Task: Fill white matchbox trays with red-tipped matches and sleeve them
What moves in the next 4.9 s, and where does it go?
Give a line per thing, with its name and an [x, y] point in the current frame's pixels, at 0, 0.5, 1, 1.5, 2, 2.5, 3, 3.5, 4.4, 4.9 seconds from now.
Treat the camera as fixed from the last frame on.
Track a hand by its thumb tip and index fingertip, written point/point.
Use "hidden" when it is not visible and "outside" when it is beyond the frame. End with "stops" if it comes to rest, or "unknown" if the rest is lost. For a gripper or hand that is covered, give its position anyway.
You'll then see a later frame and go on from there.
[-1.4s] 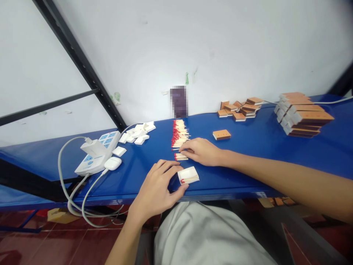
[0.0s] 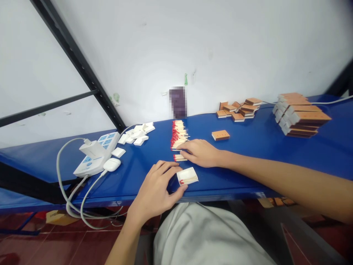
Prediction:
right hand: [182, 153]/[176, 150] [182, 153]/[176, 151] [183, 151]/[177, 152] [183, 153]/[178, 155] [181, 157]/[179, 157] [181, 160]/[176, 151] [179, 162]/[175, 155] [178, 159]/[179, 161] [181, 157]/[180, 161] [183, 156]/[180, 160]

